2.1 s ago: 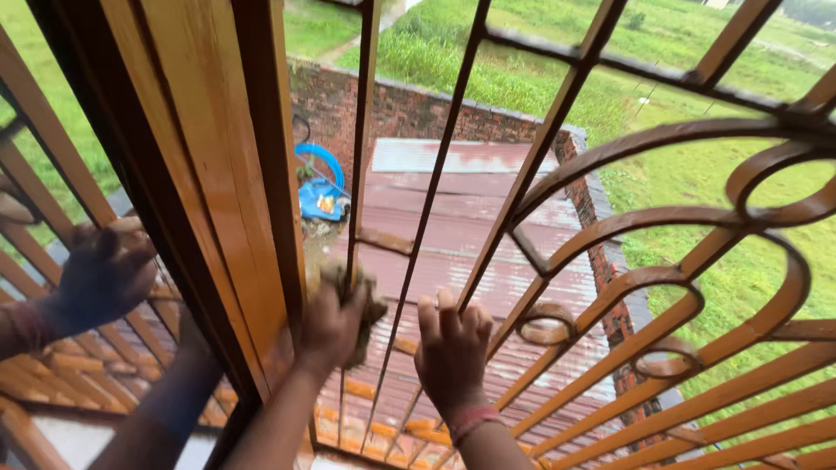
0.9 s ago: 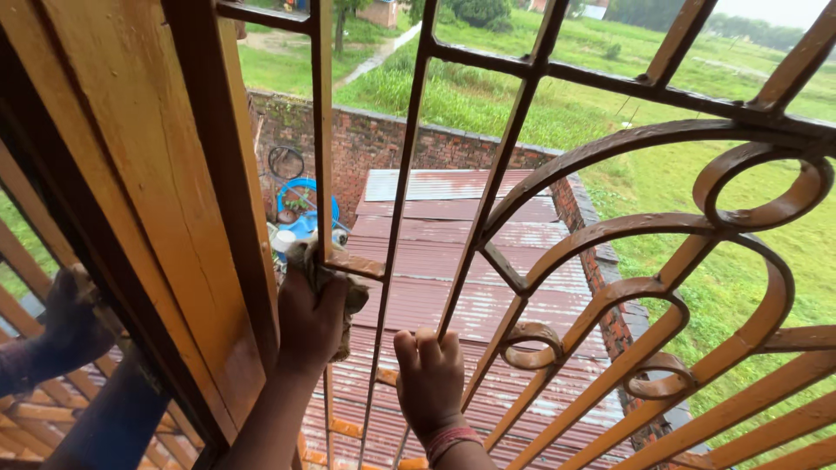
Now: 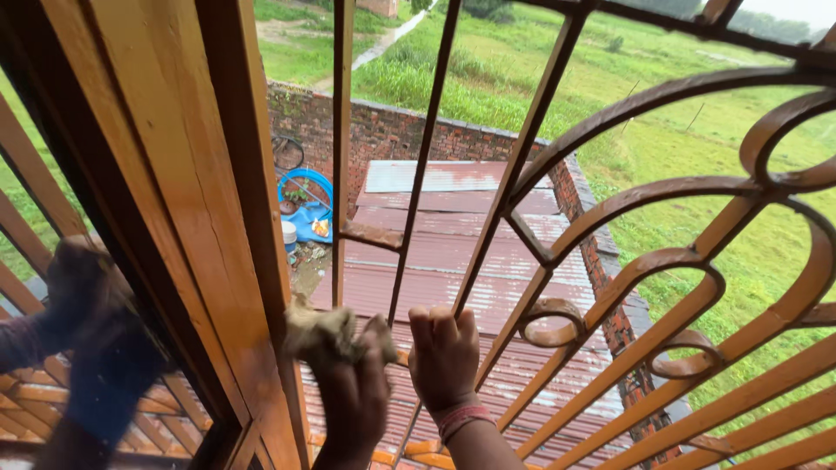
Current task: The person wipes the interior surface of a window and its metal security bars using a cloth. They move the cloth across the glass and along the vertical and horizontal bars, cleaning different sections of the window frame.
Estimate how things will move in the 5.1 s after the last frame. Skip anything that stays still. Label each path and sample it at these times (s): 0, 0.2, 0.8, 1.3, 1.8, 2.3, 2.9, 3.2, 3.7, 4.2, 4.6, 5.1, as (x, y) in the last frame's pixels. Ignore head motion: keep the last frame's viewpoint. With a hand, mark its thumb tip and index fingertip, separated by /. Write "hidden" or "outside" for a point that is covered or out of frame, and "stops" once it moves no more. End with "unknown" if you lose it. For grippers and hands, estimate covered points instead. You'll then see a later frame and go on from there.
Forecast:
olive-brown cleaning cloth: (333, 334) (343, 289) (367, 337) (391, 245) (377, 312) (399, 290) (395, 327) (398, 291) (446, 145) (458, 75) (461, 46) (472, 92)
left hand: (369, 337)/(351, 319) (422, 276)/(403, 276) (400, 323)/(400, 334) (419, 240)/(420, 240) (398, 314)/(399, 309) (372, 228)/(405, 246) (378, 280)/(394, 304) (375, 233)/(397, 256) (424, 23)/(447, 77) outside outside outside
right hand: (427, 331)/(415, 315) (413, 327)/(416, 320) (423, 326)/(417, 317) (415, 315)/(420, 308) (418, 318)/(416, 309) (402, 317)/(417, 309) (414, 309)/(414, 298) (432, 269)/(423, 252) (509, 86)/(499, 74) outside outside outside

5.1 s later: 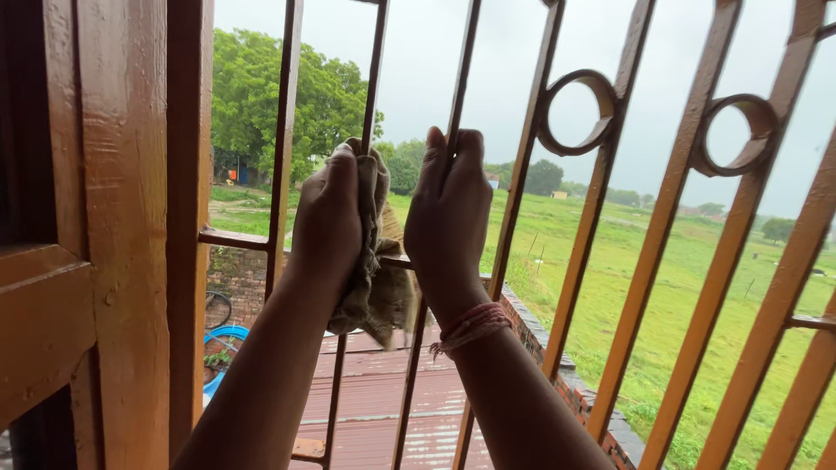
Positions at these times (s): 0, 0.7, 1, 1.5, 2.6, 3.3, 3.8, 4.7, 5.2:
olive-brown cleaning cloth: (374, 248) (370, 219) (372, 237) (369, 250) (362, 255) (380, 264) (381, 274) (381, 288) (369, 313)
left hand: (344, 147)/(372, 186) (336, 103)/(373, 148) (334, 125)/(364, 177) (337, 141)/(368, 186) (364, 162)/(371, 196) (365, 162)/(379, 206) (369, 169)/(378, 201) (357, 184)/(378, 228) (335, 216)/(372, 250)
right hand: (437, 135)/(433, 154) (431, 145)/(426, 163) (432, 149)/(427, 162) (419, 188)/(429, 154) (425, 198)/(439, 145) (425, 176)/(448, 114) (414, 186)/(458, 127) (445, 167)/(482, 118) (444, 158)/(471, 105)

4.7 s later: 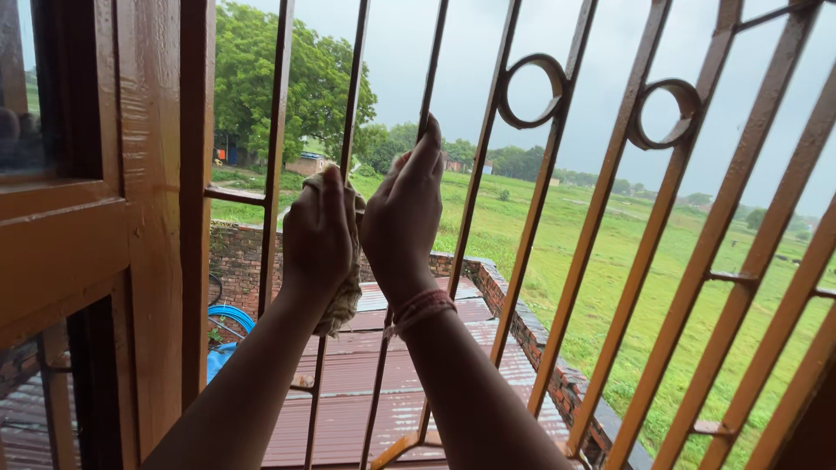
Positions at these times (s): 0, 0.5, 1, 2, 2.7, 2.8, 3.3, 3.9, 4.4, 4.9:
olive-brown cleaning cloth: (350, 261) (341, 283) (285, 229) (297, 202) (209, 174) (221, 197) (219, 243) (200, 241) (189, 227) (214, 257)
left hand: (327, 171)/(348, 209) (310, 198)/(344, 229) (301, 232)/(306, 216) (293, 194)/(313, 199) (221, 187)/(226, 162) (232, 218)/(238, 197) (223, 252)/(226, 256) (152, 252)/(147, 191) (158, 261)/(137, 195) (176, 270)/(182, 238)
right hand: (404, 157)/(435, 114) (403, 149)/(425, 103) (372, 283)/(388, 264) (324, 216)/(307, 206) (218, 251)/(249, 202) (220, 272)/(248, 229) (194, 302)/(236, 244) (215, 188)/(226, 194) (186, 170)/(197, 170) (167, 242)/(171, 241)

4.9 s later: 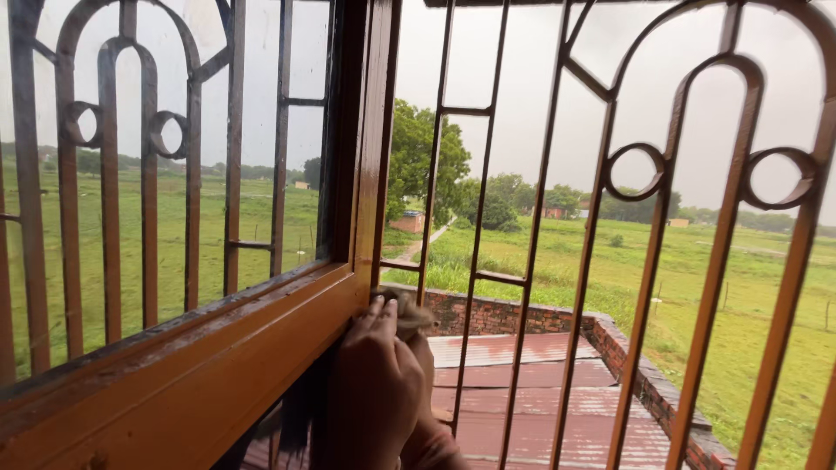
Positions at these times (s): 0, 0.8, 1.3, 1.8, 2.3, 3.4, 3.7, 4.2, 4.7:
olive-brown cleaning cloth: (406, 316) (403, 300) (396, 294) (405, 358) (422, 398) (351, 389) (362, 310) (362, 373) (371, 328)
left hand: (386, 326)/(385, 300) (398, 322)/(396, 295) (394, 332)/(384, 297) (393, 354)/(394, 331) (408, 357)/(405, 308) (348, 414)/(358, 388) (351, 344)/(359, 330) (364, 393)/(360, 380) (365, 348)/(354, 337)
right hand: (375, 303)/(374, 302) (379, 315)/(367, 317) (379, 300)/(369, 297) (379, 339)/(358, 338) (397, 327)/(374, 326) (445, 344)/(451, 327) stops

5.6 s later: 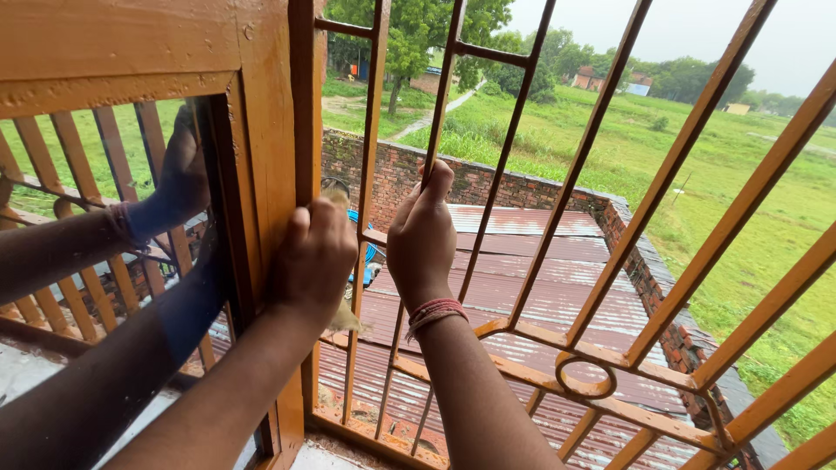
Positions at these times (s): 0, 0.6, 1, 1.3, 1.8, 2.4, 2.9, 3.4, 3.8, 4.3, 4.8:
olive-brown cleaning cloth: (342, 255) (337, 274) (330, 291) (329, 332) (334, 311) (332, 322) (333, 316) (338, 323) (337, 316) (344, 320) (321, 405)
left hand: (331, 225)/(328, 214) (329, 242)/(329, 236) (325, 284)/(322, 287) (309, 333)/(311, 333) (319, 326)/(326, 305) (332, 333)/(335, 330) (329, 341)/(330, 344) (335, 342)/(338, 344) (338, 330)/(342, 333) (344, 335)/(347, 336) (334, 373)/(329, 354)
right hand: (419, 189)/(430, 167) (418, 190)/(424, 180) (416, 193)/(424, 184) (414, 196)/(424, 180) (412, 202)/(420, 189) (413, 216)/(417, 194) (411, 219)/(414, 203) (414, 226)/(418, 206) (417, 230)/(426, 202) (419, 230)/(421, 205) (420, 221)/(423, 202)

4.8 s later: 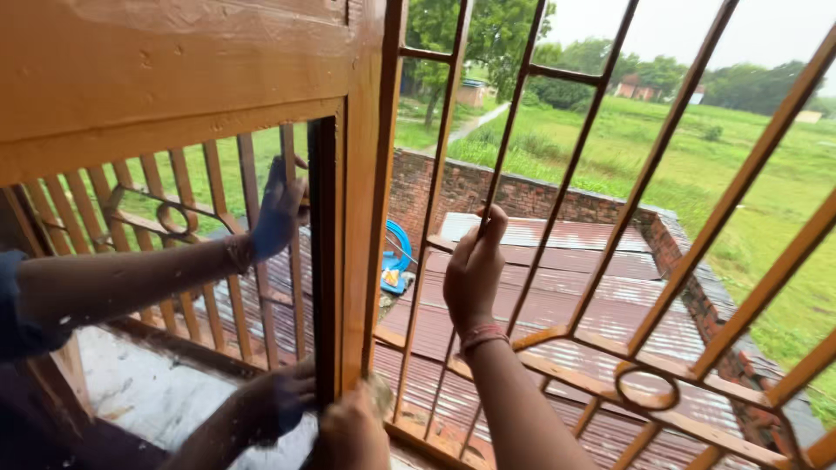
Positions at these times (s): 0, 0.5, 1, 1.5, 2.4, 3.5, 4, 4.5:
olive-brown cleaning cloth: (374, 396) (416, 262) (428, 172) (445, 134) (449, 135) (431, 201) (460, 160) (446, 222)
left hand: (385, 367)/(381, 349) (398, 239)/(387, 222) (435, 180)/(428, 157) (438, 108)/(440, 87) (446, 123)/(447, 94) (436, 188)/(430, 172) (439, 113)/(459, 117) (416, 193)/(431, 207)

